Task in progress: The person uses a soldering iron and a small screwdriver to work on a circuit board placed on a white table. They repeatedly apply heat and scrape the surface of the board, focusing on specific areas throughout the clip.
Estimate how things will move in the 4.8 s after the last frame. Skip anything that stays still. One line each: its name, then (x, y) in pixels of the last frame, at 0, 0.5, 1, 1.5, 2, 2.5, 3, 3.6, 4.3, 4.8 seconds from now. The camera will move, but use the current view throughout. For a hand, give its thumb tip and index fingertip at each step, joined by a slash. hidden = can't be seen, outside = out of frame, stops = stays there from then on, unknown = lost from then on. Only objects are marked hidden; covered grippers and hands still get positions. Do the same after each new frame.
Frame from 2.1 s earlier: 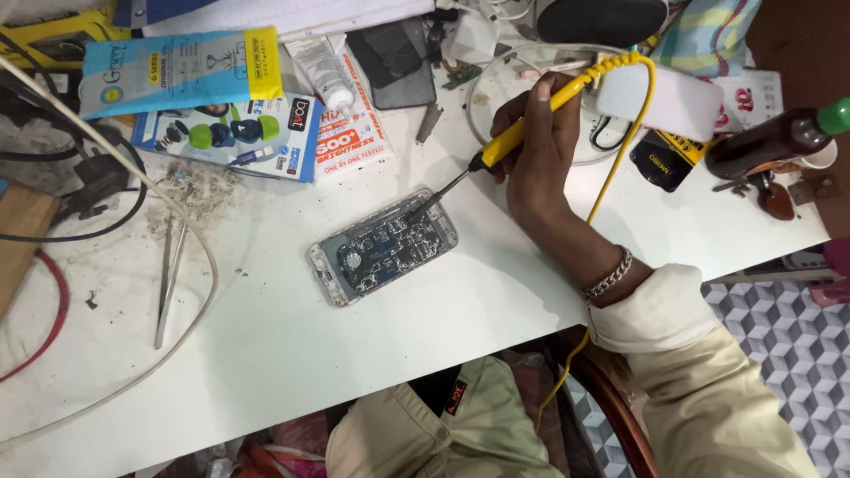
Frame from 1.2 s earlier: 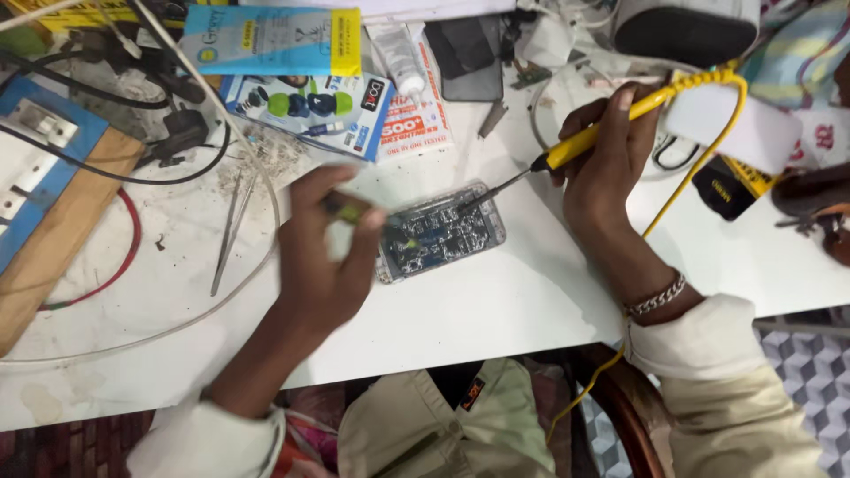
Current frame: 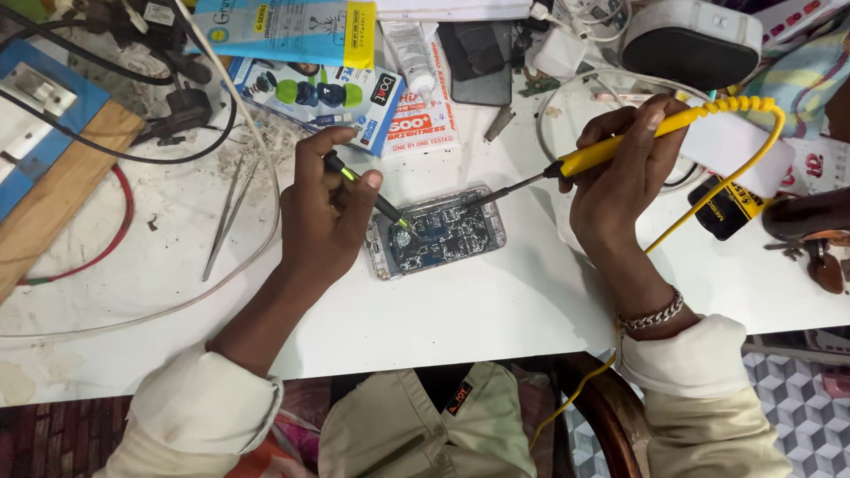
small green and black screwdriver: (369, 195) (367, 198) (370, 189) (378, 182) (374, 179) (383, 200) (387, 197) (360, 183) (355, 185) (349, 183)
left hand: (375, 176)/(346, 134) (377, 179)/(350, 137) (376, 176)/(342, 127) (380, 177)/(340, 113) (394, 189)/(341, 111) (400, 205)/(372, 143) (404, 210)/(369, 142) (377, 193)/(321, 136) (370, 188)/(343, 133) (355, 177)/(326, 124)

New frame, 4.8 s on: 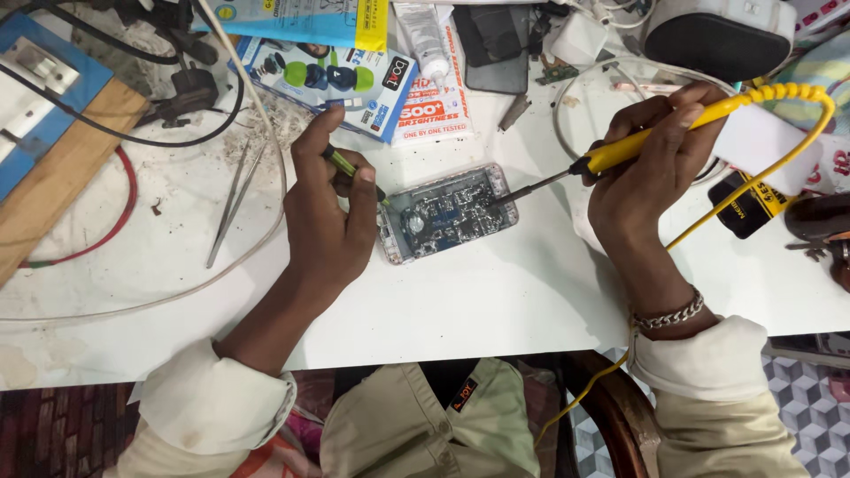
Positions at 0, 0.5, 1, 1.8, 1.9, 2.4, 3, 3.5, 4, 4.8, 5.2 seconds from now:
yellow soldering iron: (618, 153) (613, 148) (605, 144) (588, 156) (582, 160) (569, 166) (592, 158) (617, 140) (615, 140) (620, 170) (618, 169)
small green and black screwdriver: (356, 175) (358, 174) (354, 170) (355, 170) (357, 170) (361, 169) (346, 160) (345, 160) (381, 198) (380, 193) (373, 188)
blue circuit board: (452, 215) (455, 217) (453, 212) (453, 210) (454, 210) (449, 210) (446, 203) (450, 203) (454, 202) (455, 230) (455, 242)
silver phone frame: (446, 214) (446, 213) (442, 210) (442, 207) (444, 208) (445, 207) (441, 205) (443, 205) (448, 203) (451, 230) (454, 241)
left hand: (362, 169)/(332, 112) (367, 163)/(323, 106) (367, 158)/(315, 105) (365, 160)/(318, 103) (367, 160)/(321, 105) (370, 160)/(326, 104) (356, 155)/(307, 97) (349, 159)/(301, 101) (401, 205)/(385, 175) (402, 206)/(402, 163) (398, 197)/(393, 155)
right hand: (704, 104)/(671, 106) (695, 109)/(666, 108) (672, 109)/(658, 104) (662, 115)/(635, 114) (656, 111)/(624, 115) (633, 127)/(605, 122) (675, 111)/(636, 108) (704, 100)/(674, 99) (696, 101)/(669, 104) (681, 111)/(667, 127) (690, 107)/(666, 129)

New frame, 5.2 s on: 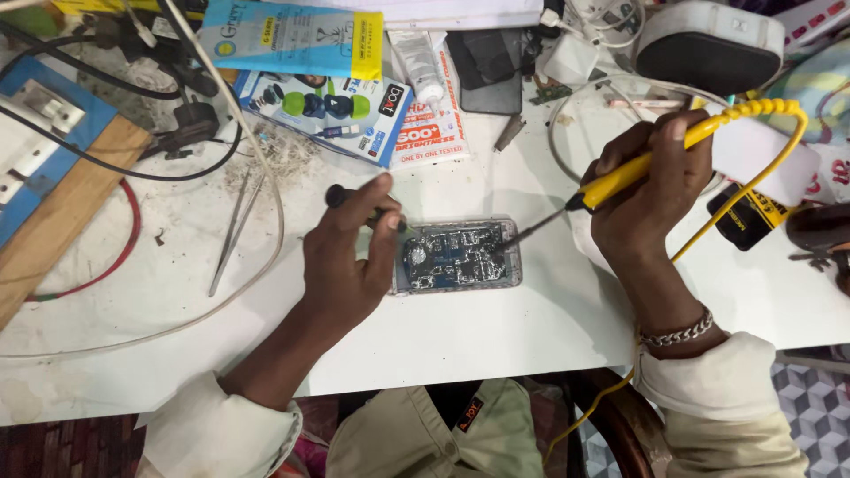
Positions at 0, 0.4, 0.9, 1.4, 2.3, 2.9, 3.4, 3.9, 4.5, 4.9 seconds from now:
yellow soldering iron: (611, 183) (611, 181) (585, 188) (583, 184) (552, 187) (585, 200) (585, 197) (575, 199) (575, 194) (580, 194)
small green and black screwdriver: (368, 211) (374, 208) (368, 215) (367, 205) (379, 207) (359, 192) (399, 204) (412, 231) (419, 235) (421, 252)
left hand: (394, 218)/(387, 179) (390, 212)/(380, 166) (385, 214)/(376, 166) (381, 204)/(368, 153) (390, 209)/(372, 149) (375, 200)/(330, 143) (401, 214)/(395, 205) (426, 239)/(417, 226) (447, 266)/(427, 226) (443, 306)/(440, 228)
right hand: (679, 122)/(657, 143) (685, 130)/(658, 143) (655, 138)/(628, 153) (652, 134)/(634, 146) (616, 152)/(598, 156) (656, 134)/(617, 159) (653, 134)/(618, 157) (636, 134)/(610, 150) (637, 133)/(612, 153) (645, 131)/(618, 153)

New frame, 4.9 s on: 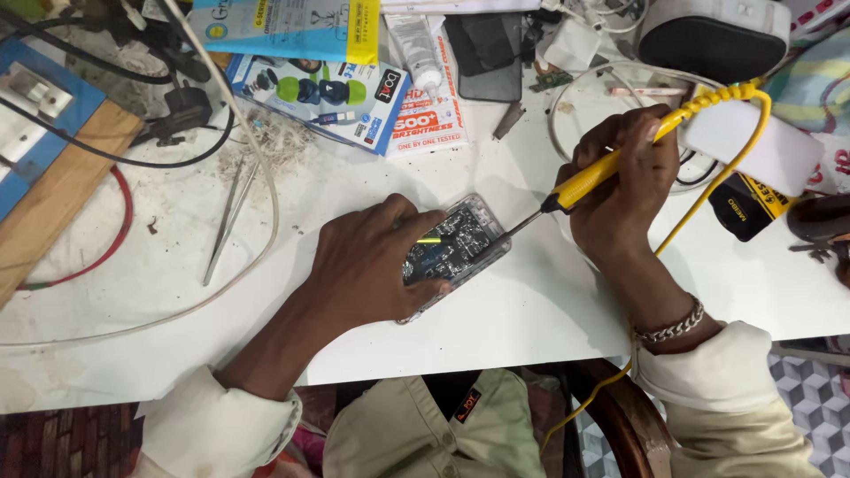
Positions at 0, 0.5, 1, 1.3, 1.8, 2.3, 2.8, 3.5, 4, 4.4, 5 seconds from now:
yellow soldering iron: (584, 182) (601, 174) (603, 169) (604, 168) (598, 171) (581, 168) (571, 170) stops
small green and black screwdriver: (420, 240) (422, 247) (395, 206) (367, 207) (394, 212) (398, 211) (396, 215) stops
left hand: (442, 296)/(440, 216) (435, 291)/(445, 225) (406, 218)/(416, 186) (391, 208)/(393, 184) (412, 215)/(413, 198) (417, 215)/(415, 199) (417, 218)/(415, 200) (416, 215)/(412, 201) (415, 217)/(413, 202) stops
right hand: (654, 117)/(624, 140) (688, 114)/(645, 133) (696, 115)/(652, 132) (699, 118)/(655, 133) (690, 118)/(644, 135) (662, 119)/(623, 132) (648, 124)/(615, 134) (638, 130)/(609, 137) stops

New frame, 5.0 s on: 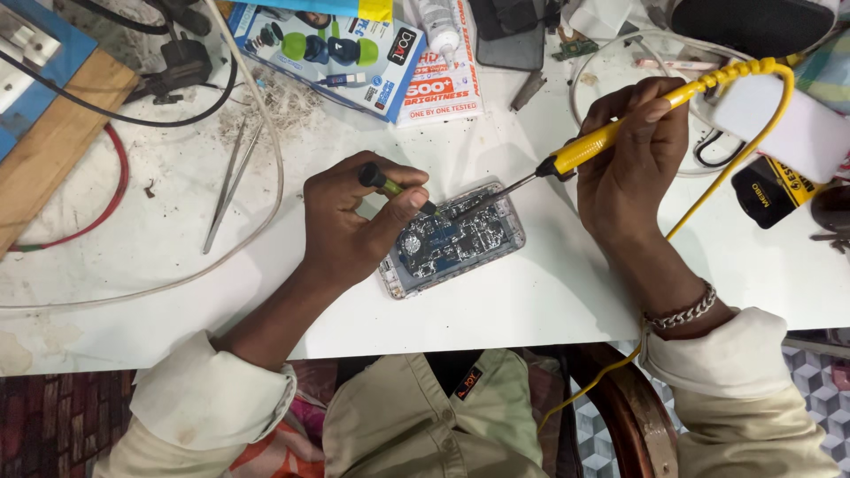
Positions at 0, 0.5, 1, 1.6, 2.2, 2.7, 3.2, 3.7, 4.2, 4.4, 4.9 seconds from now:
right hand: (664, 102)/(628, 113) (660, 104)/(629, 114) (663, 106)/(630, 116) (665, 101)/(630, 113) (662, 102)/(627, 113) (684, 90)/(638, 107) (668, 93)/(630, 110) (664, 96)/(629, 110) (666, 95)/(631, 112) (674, 94)/(634, 110) (675, 95)/(637, 107)

